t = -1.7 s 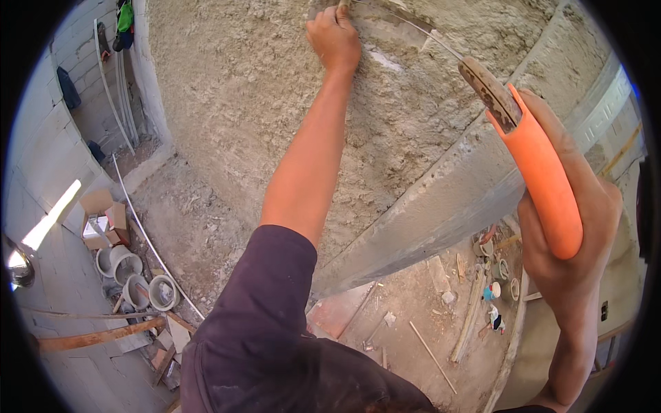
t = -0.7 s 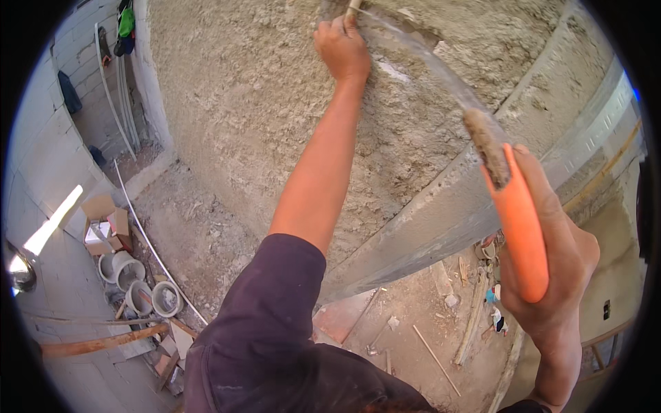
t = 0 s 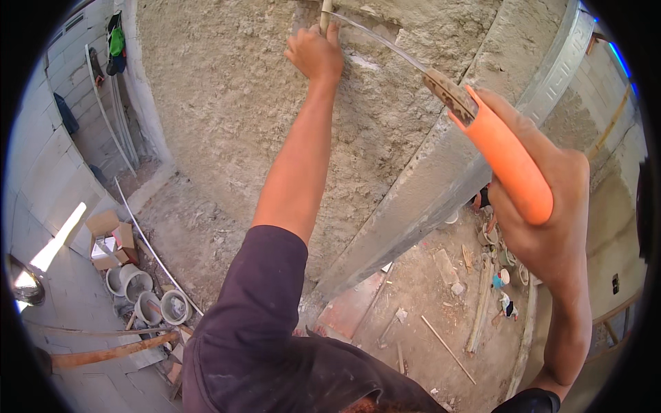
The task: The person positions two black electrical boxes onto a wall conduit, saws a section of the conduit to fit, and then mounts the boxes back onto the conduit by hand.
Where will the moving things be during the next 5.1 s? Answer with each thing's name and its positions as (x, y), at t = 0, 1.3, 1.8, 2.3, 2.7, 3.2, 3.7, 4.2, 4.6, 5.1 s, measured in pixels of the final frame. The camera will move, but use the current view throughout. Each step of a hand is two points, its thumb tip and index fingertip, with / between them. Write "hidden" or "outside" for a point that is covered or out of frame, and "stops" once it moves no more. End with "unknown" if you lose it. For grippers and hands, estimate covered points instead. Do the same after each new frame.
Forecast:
hand saw with orange handle: (456, 103) (535, 228) (510, 242) (470, 252) (328, 283) (290, 324) (301, 359) (293, 344) (261, 373) outside
left hand: (325, 22)/(315, 28) (319, 17)/(314, 32) (317, 14)/(309, 28) (262, 58)/(257, 59) (296, 330)/(282, 332) outside outside outside outside outside
right hand: (507, 169)/(483, 84) (524, 272)/(553, 255) (498, 268)/(516, 251) (470, 290)/(479, 257) (378, 292)/(364, 273) (326, 307)/(314, 302) (339, 334)/(327, 331) (337, 320)/(325, 316) (300, 347)/(276, 341) outside

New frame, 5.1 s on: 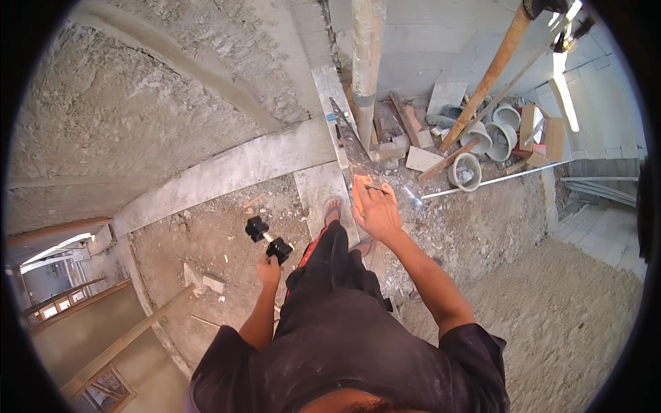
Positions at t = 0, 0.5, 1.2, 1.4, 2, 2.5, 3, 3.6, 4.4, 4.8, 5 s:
hand saw with orange handle: (358, 160) (347, 127) (347, 131) (353, 132) (353, 132) hidden hidden hidden hidden hidden hidden
pair of black electrical boxes joined by a short pipe: (268, 239) (250, 260) (262, 212) (330, 178) (544, 320) (550, 404) hidden hidden hidden hidden hidden
left hand: (274, 255)/(274, 261) (261, 279)/(264, 283) (265, 239)/(265, 243) (315, 210)/(312, 208) (495, 283)/(503, 270) (552, 365)/(566, 385) unknown
right hand: (355, 209)/(360, 178) (345, 177)/(344, 150) (353, 187)/(358, 161) (362, 214)/(379, 190) (509, 320)/(521, 315) (514, 408)/(528, 405) unknown

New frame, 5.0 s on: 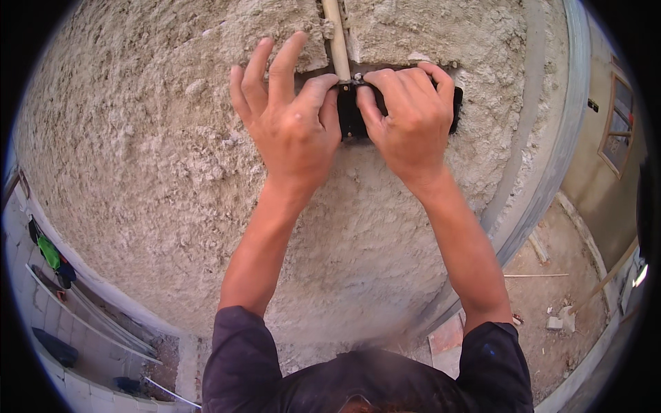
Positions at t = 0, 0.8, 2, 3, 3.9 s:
right hand: (365, 87)/(375, 86) (370, 87)/(367, 69) (365, 80)/(367, 79) (364, 84)/(372, 77) (373, 85)/(381, 78)

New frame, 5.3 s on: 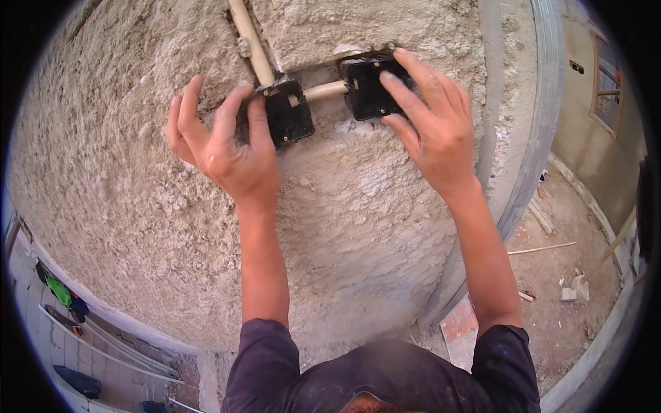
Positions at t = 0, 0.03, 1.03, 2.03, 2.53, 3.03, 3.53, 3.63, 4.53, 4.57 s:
pair of black electrical boxes joined by a short pipe: (325, 93) (322, 94) (323, 96) (297, 111) (322, 97) (323, 95) (312, 98) stops
left hand: (255, 99)/(250, 90) (254, 100)/(249, 90) (290, 147)/(263, 85) (290, 170)/(225, 106) (295, 144)/(274, 81) (272, 150)/(261, 93) (281, 154)/(249, 97) (284, 157)/(248, 100) (306, 152)/(266, 82) (309, 155)/(261, 85)
right hand: (387, 118)/(382, 82) (389, 114)/(381, 81) (392, 110)/(381, 79) (394, 143)/(395, 87) (365, 107)/(389, 57) (351, 119)/(367, 67) (380, 152)/(407, 93) (389, 189)/(413, 130) (400, 292)/(414, 248) (402, 296)/(415, 253)

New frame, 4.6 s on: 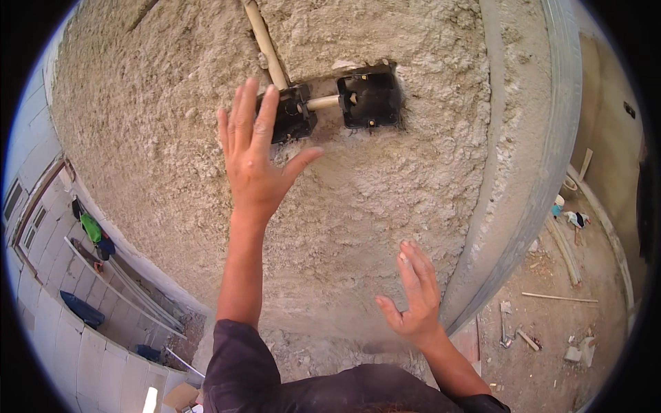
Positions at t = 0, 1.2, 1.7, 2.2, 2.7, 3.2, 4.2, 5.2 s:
pair of black electrical boxes joined by a short pipe: (324, 103) (338, 98) (341, 97) (334, 94) (334, 94) (334, 94) (334, 94) hidden
left hand: (317, 149)/(276, 89) (310, 132)/(284, 84) (309, 132)/(283, 85) (309, 136)/(266, 81) (347, 345)/(356, 330) (334, 353)/(331, 351) (409, 395)/(404, 391) (550, 384)/(547, 381)
right hand: (378, 294)/(398, 256) (373, 108)/(408, 88) (375, 107)/(406, 85) (379, 131)/(450, 91) outside outside outside outside

